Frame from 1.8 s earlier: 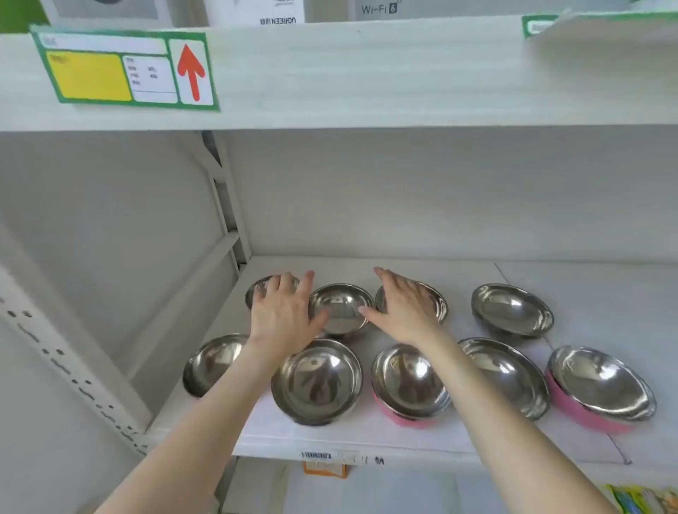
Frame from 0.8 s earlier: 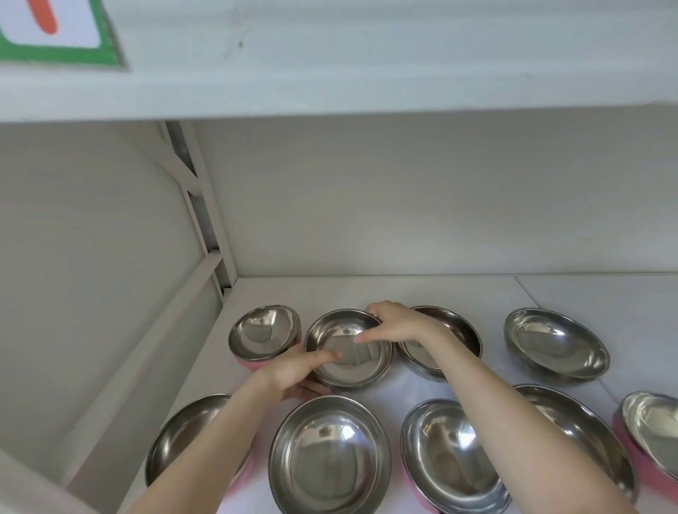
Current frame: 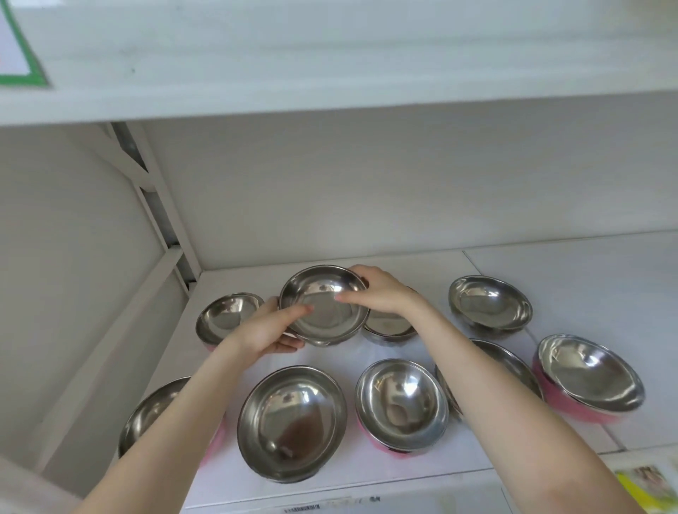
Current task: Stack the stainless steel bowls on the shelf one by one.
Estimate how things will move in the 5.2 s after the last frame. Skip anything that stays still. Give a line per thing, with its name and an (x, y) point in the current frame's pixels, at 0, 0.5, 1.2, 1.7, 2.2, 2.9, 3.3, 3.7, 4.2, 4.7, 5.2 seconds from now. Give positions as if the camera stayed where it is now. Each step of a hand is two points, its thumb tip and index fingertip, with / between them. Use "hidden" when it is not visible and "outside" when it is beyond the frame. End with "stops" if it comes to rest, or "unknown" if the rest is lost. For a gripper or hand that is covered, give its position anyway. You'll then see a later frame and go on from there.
stainless steel bowl: (324, 304) (400, 314) (505, 356) (492, 378) (491, 383) stops
stainless steel bowl: (389, 322) (389, 322) (389, 322) (389, 322) (389, 322) (389, 322) (389, 322) (389, 322) (391, 311) (413, 293) (500, 318)
left hand: (314, 308)/(301, 308) (395, 315)/(368, 312) (517, 351)/(470, 356) (498, 382)/(450, 394) (506, 396)/(439, 388) (533, 401)/(470, 334) (422, 316)/(383, 267) (378, 307)/(336, 293) (382, 319)/(358, 321) (400, 292)/(370, 294) (483, 316)/(437, 312)
right hand: (335, 294)/(340, 280) (413, 306)/(412, 284) (526, 349)/(509, 325) (511, 370)/(524, 362) (517, 380)/(515, 356) (612, 389)/(578, 292) (456, 308)/(460, 252) (401, 296)/(404, 262) (390, 305)/(398, 296) (417, 283)/(421, 269) (503, 305)/(495, 292)

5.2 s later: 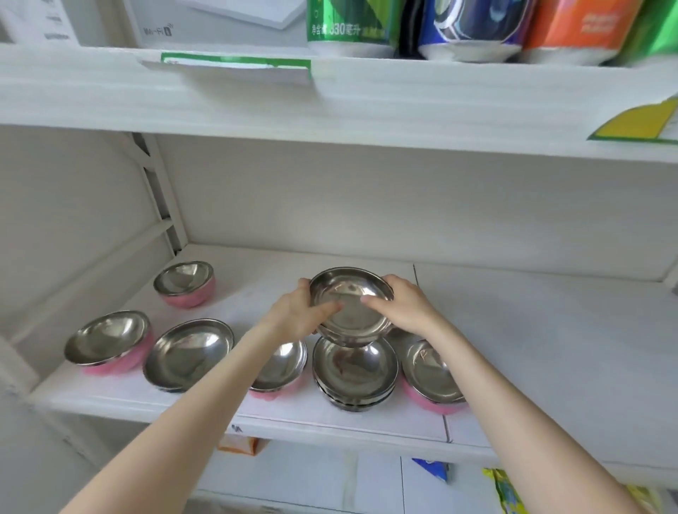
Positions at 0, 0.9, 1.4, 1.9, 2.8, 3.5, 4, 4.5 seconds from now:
stainless steel bowl: (351, 304) (357, 354) (361, 356) (361, 356) (361, 356) (361, 356) hidden hidden
stainless steel bowl: (397, 305) (397, 305) (397, 305) (397, 305) (396, 294) (379, 303) (362, 343) (354, 350)
left hand: (340, 301)/(316, 295) (345, 350)/(306, 342) (377, 348)/(360, 297) (390, 292)/(370, 260) (389, 291)/(370, 294) (366, 293)/(344, 288) (350, 329)/(319, 330) (326, 342)/(295, 322)
right hand: (360, 295)/(376, 290) (373, 347)/(392, 340) (422, 353)/(441, 301) (429, 294)/(449, 265) (409, 289)/(413, 289) (397, 292)/(407, 290) (378, 335)/(385, 346) (381, 346)/(402, 315)

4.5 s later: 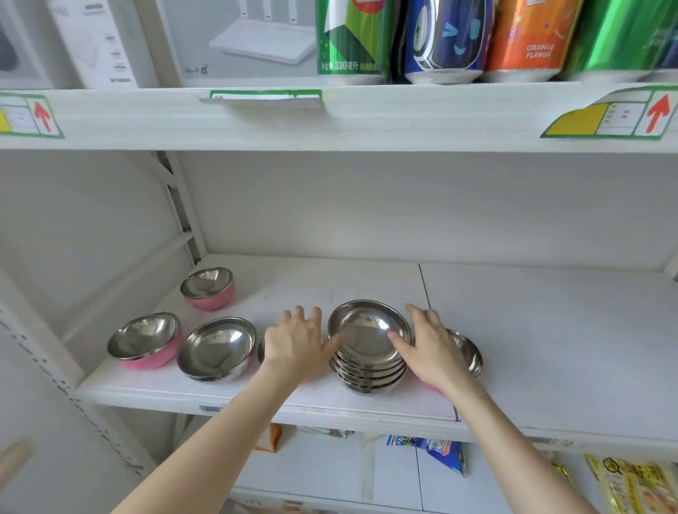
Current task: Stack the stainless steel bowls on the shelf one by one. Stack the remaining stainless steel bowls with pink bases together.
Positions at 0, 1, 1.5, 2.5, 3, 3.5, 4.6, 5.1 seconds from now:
stainless steel bowl: (217, 349) (217, 349) (217, 349) (211, 314) (285, 315) (375, 312) (370, 327) (370, 327)
left hand: (340, 329)/(311, 314) (166, 383)/(151, 367) (212, 351)/(191, 325) (200, 310)/(193, 285) (270, 303)/(262, 279) (363, 291)/(346, 275) (350, 345)/(321, 315) (227, 392)/(214, 341)
right hand: (390, 330)/(408, 304) (224, 373)/(255, 330) (234, 335)/(258, 317) (224, 299)/(247, 295) (297, 294)/(314, 294) (390, 293)/(393, 298) (381, 339)/(396, 302) (278, 376)/(316, 318)

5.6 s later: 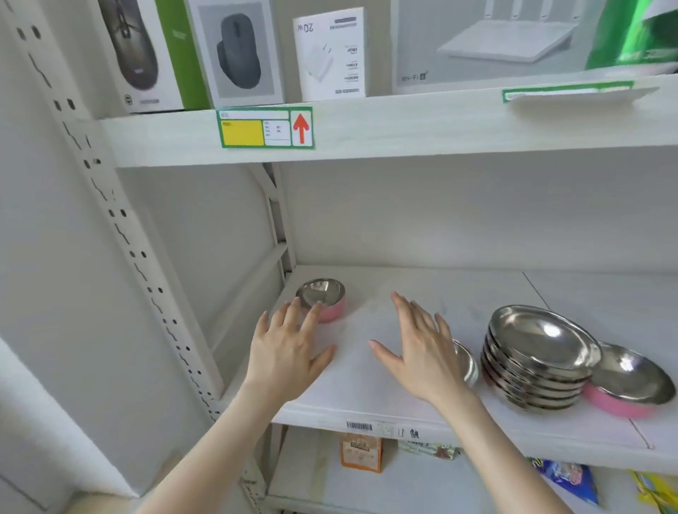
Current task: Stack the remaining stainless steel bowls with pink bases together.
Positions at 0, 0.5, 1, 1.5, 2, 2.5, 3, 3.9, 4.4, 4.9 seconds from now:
steel bowl with pink base: (322, 299) (322, 299) (320, 299) (321, 288) (367, 276) (507, 301) (672, 323) (628, 364) (629, 368) (646, 375)
left hand: (330, 349)/(310, 319) (310, 291)/(298, 268) (314, 292)/(312, 304) (316, 279)/(315, 293) (362, 274)/(350, 276) (500, 301)/(473, 298) outside/(609, 313) (641, 360)/(577, 361) (639, 368)/(586, 381) outside/(621, 382)
right hand: (373, 340)/(396, 293) (330, 288)/(354, 270) (332, 290)/(336, 296) (332, 279)/(337, 286) (378, 270)/(381, 270) (528, 292)/(518, 291) outside/(673, 306) (641, 353)/(627, 351) (646, 354)/(634, 357) outside

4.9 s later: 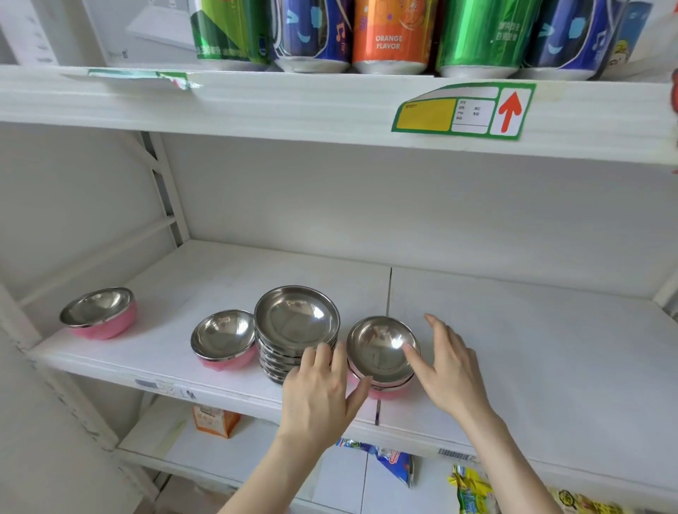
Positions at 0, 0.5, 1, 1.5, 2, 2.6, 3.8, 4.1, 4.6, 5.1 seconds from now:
steel bowl with pink base: (99, 313) (99, 313) (99, 313) (99, 313) (101, 311) (107, 298) (290, 314) (374, 315) (385, 341) (384, 340)
left hand: (366, 376)/(337, 359) (241, 375)/(230, 330) (120, 335)/(116, 303) (74, 304)/(74, 294) (88, 305)/(94, 295) (93, 296)/(104, 282) (272, 310)/(268, 292) (365, 310)/(345, 292) (384, 343)/(351, 336) (378, 348)/(344, 317)
right hand: (406, 344)/(426, 316) (299, 368)/(338, 323) (163, 336)/(206, 297) (108, 295)/(156, 273) (106, 302)/(129, 302) (114, 291)/(133, 289) (306, 305)/(318, 310) (389, 308)/(392, 310) (399, 330)/(403, 339) (398, 335)/(411, 316)

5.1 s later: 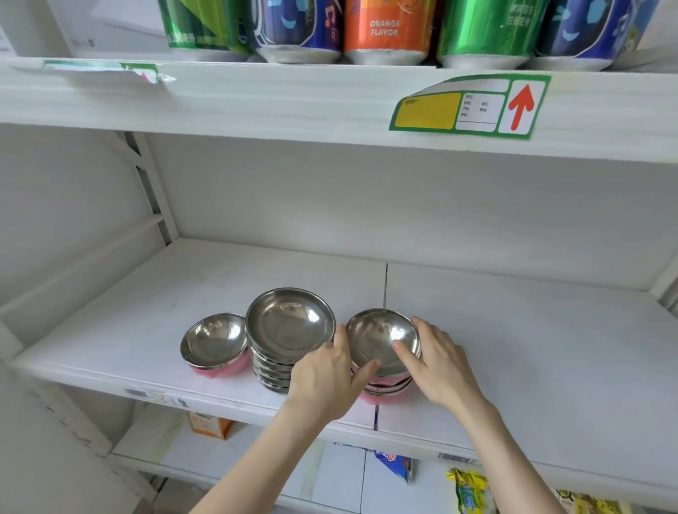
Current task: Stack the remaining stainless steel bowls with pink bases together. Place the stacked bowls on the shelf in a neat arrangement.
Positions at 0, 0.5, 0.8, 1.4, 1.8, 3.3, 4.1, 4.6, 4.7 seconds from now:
steel bowl with pink base: (216, 344) (216, 344) (216, 344) (216, 344) (214, 341) (225, 317) (382, 320) (383, 330) (383, 331)
left hand: (375, 354)/(340, 321) (244, 386)/(238, 331) (149, 413)/(151, 347) (170, 350)/(179, 320) (193, 337)/(217, 315) (192, 327)/(209, 288) (380, 324)/(344, 298) (383, 337)/(338, 322) (381, 337)/(336, 319)
right hand: (396, 339)/(409, 318) (316, 373)/(362, 327) (200, 413)/(266, 355) (187, 394)/(238, 373) (197, 360)/(247, 347) (241, 327)/(265, 313) (410, 325)/(402, 334) (407, 335)/(411, 335) (410, 335)/(414, 336)

